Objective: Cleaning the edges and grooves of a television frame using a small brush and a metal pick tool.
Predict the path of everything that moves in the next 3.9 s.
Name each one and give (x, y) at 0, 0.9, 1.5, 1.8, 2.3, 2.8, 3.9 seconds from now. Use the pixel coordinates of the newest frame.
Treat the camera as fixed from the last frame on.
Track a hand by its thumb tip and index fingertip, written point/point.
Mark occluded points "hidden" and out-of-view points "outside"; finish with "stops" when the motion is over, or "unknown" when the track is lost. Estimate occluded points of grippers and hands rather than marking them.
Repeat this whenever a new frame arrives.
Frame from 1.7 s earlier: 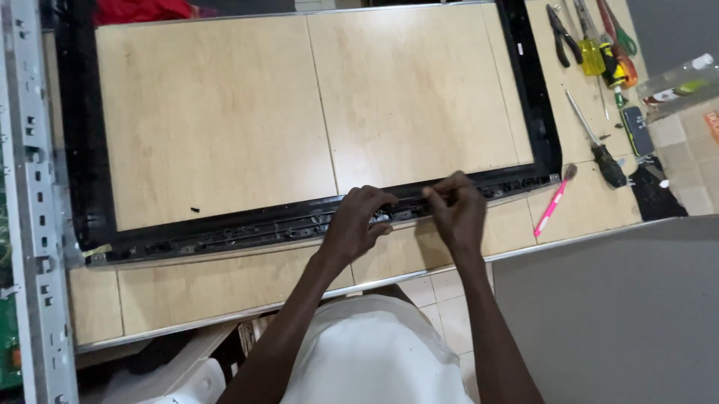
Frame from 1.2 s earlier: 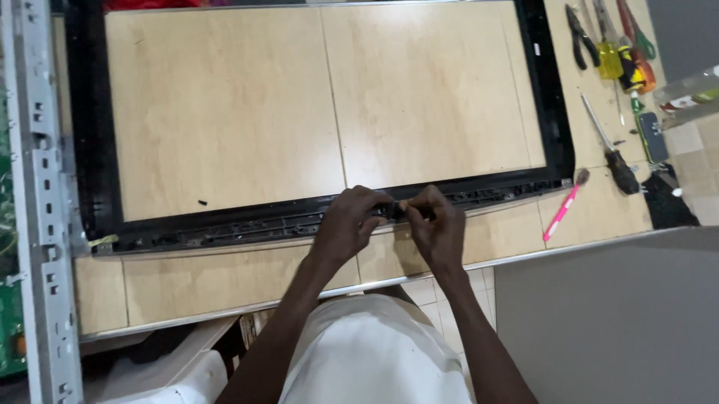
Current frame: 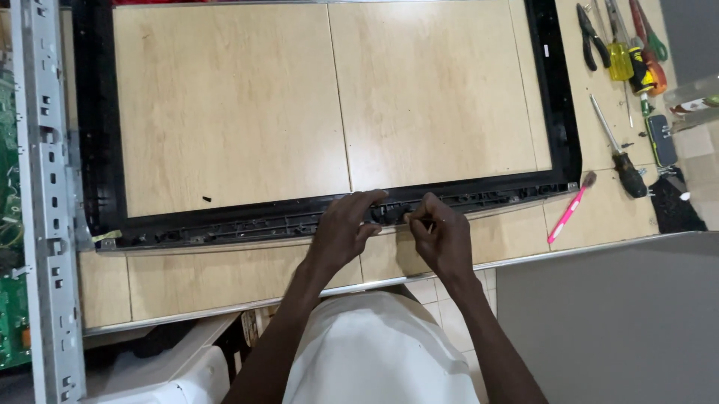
thin metal pick: (425, 221) (424, 223) (418, 237) (420, 240) (489, 271) (521, 247) (500, 220)
small black cloth scrap: (392, 212) (396, 214) (389, 218) (376, 224) (379, 216) (408, 200) (468, 202)
left hand: (384, 230)/(387, 198) (384, 228)/(390, 216) (384, 230)/(389, 212) (381, 230)/(386, 219) (378, 222)/(386, 214) (411, 202)/(412, 193) (455, 216)/(462, 207)
right hand: (407, 219)/(416, 223) (409, 219)/(414, 223) (407, 225)/(409, 231) (401, 234)/(411, 237) (472, 261)/(485, 267) (501, 236)/(513, 241) (494, 214)/(494, 217)

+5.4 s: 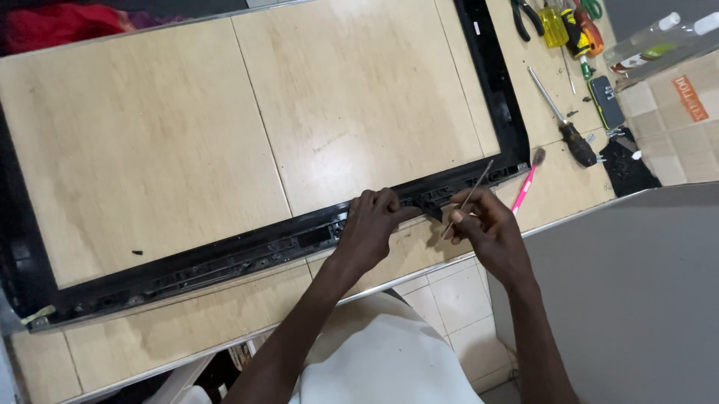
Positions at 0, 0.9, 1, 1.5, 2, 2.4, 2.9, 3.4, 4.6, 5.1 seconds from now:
thin metal pick: (466, 200) (465, 215) (463, 215) (452, 217) (442, 219) (434, 220) (419, 237) (437, 237) (521, 248) (517, 249)
small black cloth scrap: (430, 209) (432, 209) (431, 208) (427, 202) (411, 210) (401, 210) (402, 216) (416, 219) (412, 210) hidden
left hand: (396, 221)/(416, 211) (390, 227)/(423, 211) (391, 226)/(424, 210) (395, 227)/(412, 205) (397, 228)/(406, 197) (396, 228)/(404, 196) (400, 230)/(408, 203) (418, 221)/(425, 210) (404, 230)/(406, 213) (407, 272)/(418, 245)
right hand: (459, 212)/(453, 197) (444, 210)/(438, 196) (444, 203)/(443, 196) (438, 211)/(440, 207) (439, 205)/(443, 204) (423, 218)/(424, 215) (415, 228)/(415, 227) (445, 231)/(449, 232) (511, 243)/(520, 247) (508, 239)/(516, 243)

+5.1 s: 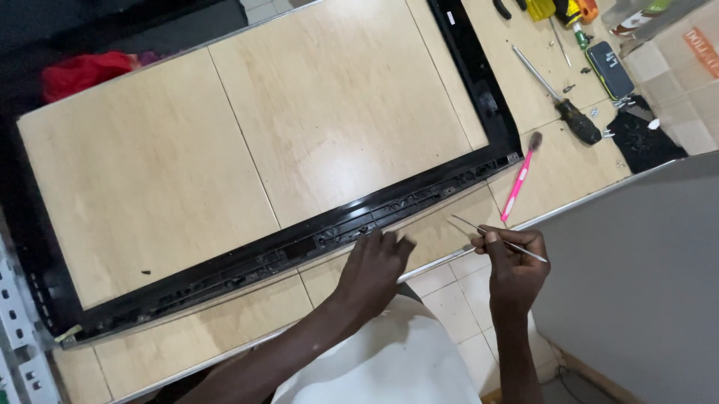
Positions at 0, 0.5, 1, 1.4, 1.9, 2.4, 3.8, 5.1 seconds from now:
thin metal pick: (500, 239) (483, 240) (469, 256) (481, 262) (485, 231) (469, 200) (464, 192) (469, 196)
small black cloth scrap: hidden hidden hidden (367, 215) (439, 193) (436, 195) (446, 188) (449, 188)
left hand: (397, 270)/(405, 242) (383, 243)/(389, 218) (372, 240)/(377, 231) (373, 217)/(368, 209) (426, 200)/(433, 189) (438, 202)/(434, 195) (440, 184)/(434, 182) (449, 196)/(448, 186)
right hand: (489, 229)/(499, 232) (472, 232)/(482, 235) (458, 248)/(470, 251) (469, 256)/(483, 260) (478, 227)/(481, 225) (464, 202)/(467, 184) (455, 190)/(454, 182) (461, 191)/(455, 184)

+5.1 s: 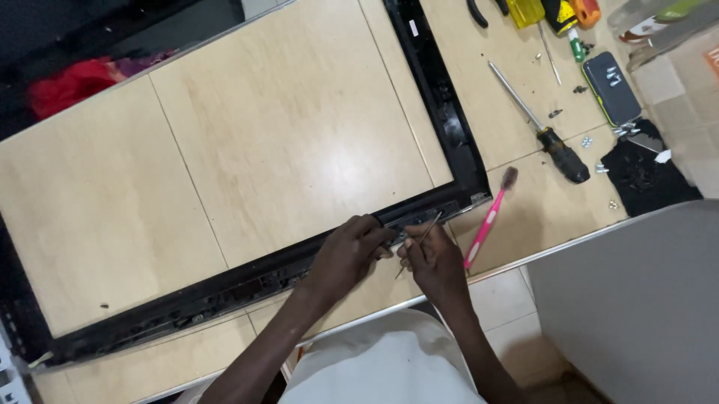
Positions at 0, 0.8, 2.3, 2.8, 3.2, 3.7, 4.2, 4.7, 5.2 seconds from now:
thin metal pick: (419, 245) (445, 230) (413, 252) (426, 250) (423, 250) (429, 252) (403, 251) (401, 249) (390, 256)
small black cloth scrap: (392, 239) (391, 256) (385, 244) (384, 241) (384, 242) (386, 245) (384, 243) (387, 238) (383, 244)
right hand: (409, 239)/(406, 229) (456, 246)/(435, 237) (406, 245)/(406, 237) (412, 241)/(421, 240) (409, 243)/(413, 242) (413, 244)/(415, 244) (390, 242)/(388, 242) (396, 245)/(398, 241) (387, 252)/(379, 255)

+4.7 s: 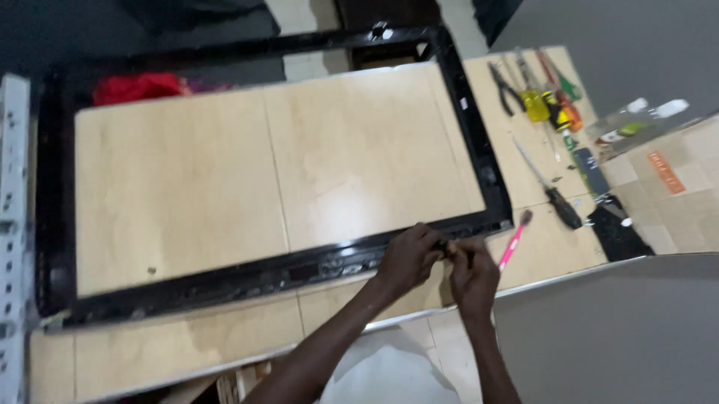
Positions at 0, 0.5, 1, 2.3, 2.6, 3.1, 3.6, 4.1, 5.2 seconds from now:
thin metal pick: (458, 250) (448, 255) (449, 254) (453, 256) (449, 256) (450, 256) (454, 256) (466, 256) (482, 246)
right hand: (455, 246)/(456, 244) (444, 253)/(441, 253) (449, 253)/(443, 252) (446, 253)/(444, 252) (447, 254)/(442, 252) (449, 256)/(442, 254) (451, 255)/(445, 255) (457, 251)/(451, 250) (448, 242)/(458, 241)

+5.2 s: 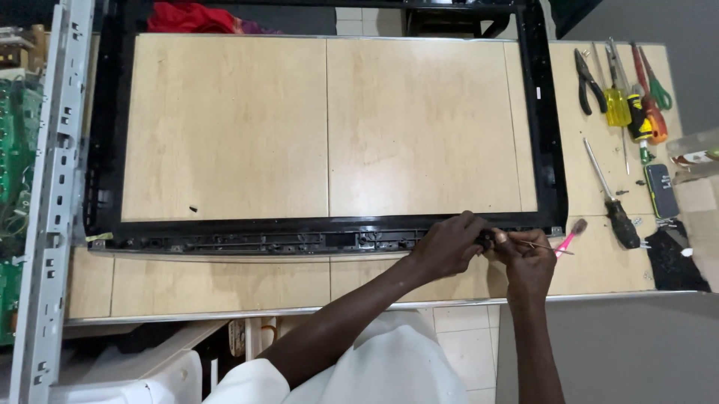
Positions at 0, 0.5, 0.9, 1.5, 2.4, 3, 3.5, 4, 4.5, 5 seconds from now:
thin metal pick: (532, 245) (529, 240) (537, 236) (540, 242) (530, 238) (552, 253) (537, 235) (533, 235) (528, 232) (523, 232)
small black cloth scrap: (485, 239) (486, 235) (490, 236) (492, 235) (493, 234) (502, 238) (494, 233) (489, 234) stops
left hand: (482, 248)/(483, 228) (483, 244)/(480, 229) (483, 244)/(482, 229) (485, 244)/(481, 231) (485, 248)/(484, 230) (494, 232)/(484, 225) (491, 243)/(490, 225) stops
right hand: (496, 234)/(507, 236) (497, 234)/(511, 233) (502, 228)/(514, 227) (503, 230)/(516, 232) (499, 228)/(511, 227) (521, 238)/(530, 239) (504, 230)/(513, 229) (500, 231)/(512, 228) (496, 228)/(503, 227) (498, 230)/(501, 229)

